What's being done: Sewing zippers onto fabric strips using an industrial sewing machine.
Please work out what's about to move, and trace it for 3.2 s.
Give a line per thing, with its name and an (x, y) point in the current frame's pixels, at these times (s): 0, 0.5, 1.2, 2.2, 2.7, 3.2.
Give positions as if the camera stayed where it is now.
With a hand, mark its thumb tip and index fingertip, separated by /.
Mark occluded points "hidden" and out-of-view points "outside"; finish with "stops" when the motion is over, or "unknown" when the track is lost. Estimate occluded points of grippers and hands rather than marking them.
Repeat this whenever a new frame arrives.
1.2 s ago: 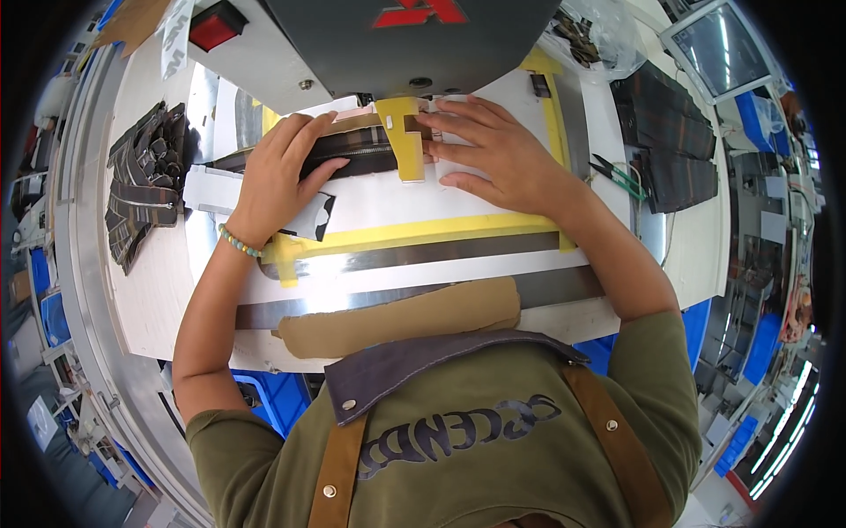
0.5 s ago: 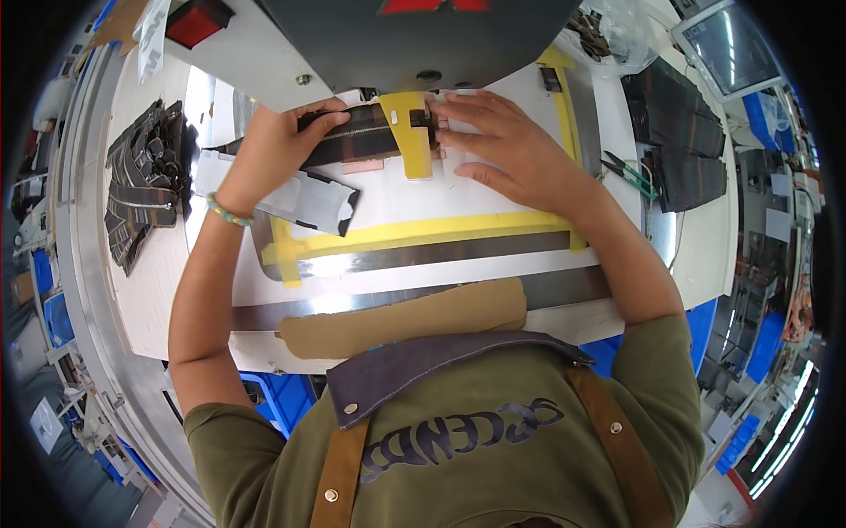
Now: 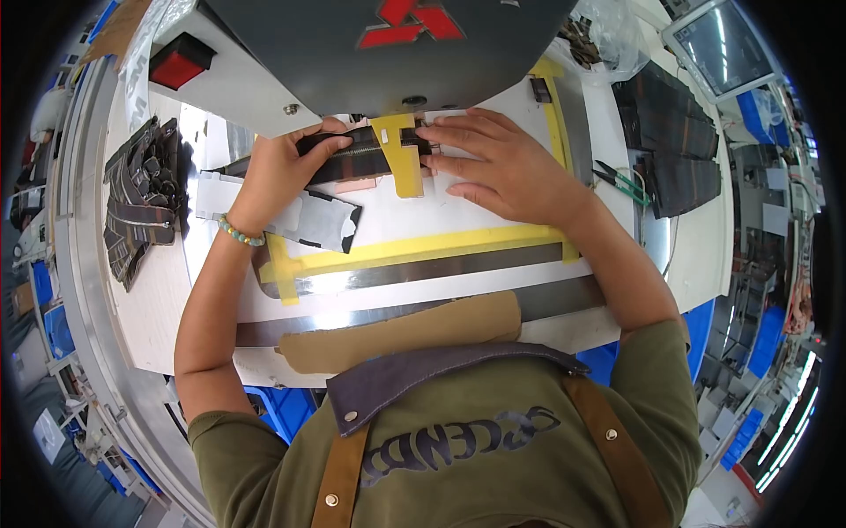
small dark fabric tab: (541, 90) (541, 90) (541, 90) (541, 90) (521, 112) (497, 138)
left hand: (341, 141)/(336, 129) (355, 190)/(354, 153) (354, 197)/(354, 153) (352, 199)/(358, 153) (350, 199)/(357, 150) (397, 223)/(406, 171)
right hand: (453, 192)/(431, 165) (452, 189)/(433, 164) (457, 195)/(439, 158) (454, 191)/(434, 156) (528, 106)/(522, 88) (513, 142)/(494, 118)

